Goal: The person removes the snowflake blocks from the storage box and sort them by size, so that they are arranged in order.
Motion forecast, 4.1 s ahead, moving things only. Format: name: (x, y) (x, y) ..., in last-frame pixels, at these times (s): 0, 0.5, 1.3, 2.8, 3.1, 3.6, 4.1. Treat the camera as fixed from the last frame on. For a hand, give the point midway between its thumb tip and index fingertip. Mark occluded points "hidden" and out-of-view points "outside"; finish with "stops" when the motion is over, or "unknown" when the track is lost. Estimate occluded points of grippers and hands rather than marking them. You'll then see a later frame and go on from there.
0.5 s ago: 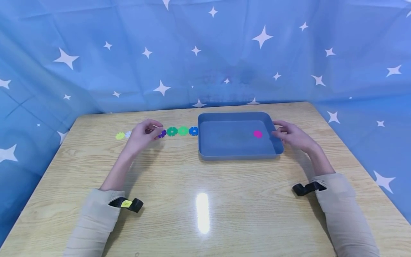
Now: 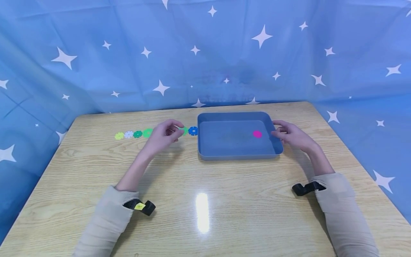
pink snowflake block: (258, 134) (258, 134) (258, 134) (258, 144) (258, 144) (255, 137) (236, 131)
left hand: (188, 130) (213, 136) (248, 139) (266, 141) (266, 145) (262, 140) (242, 134)

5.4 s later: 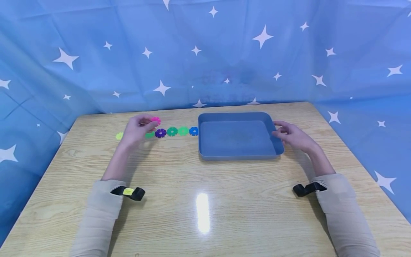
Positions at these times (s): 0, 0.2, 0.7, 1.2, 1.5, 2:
pink snowflake block: (155, 121) (142, 123) (118, 126) (109, 134) stops
left hand: (162, 122) (148, 123) (123, 127) (114, 134) stops

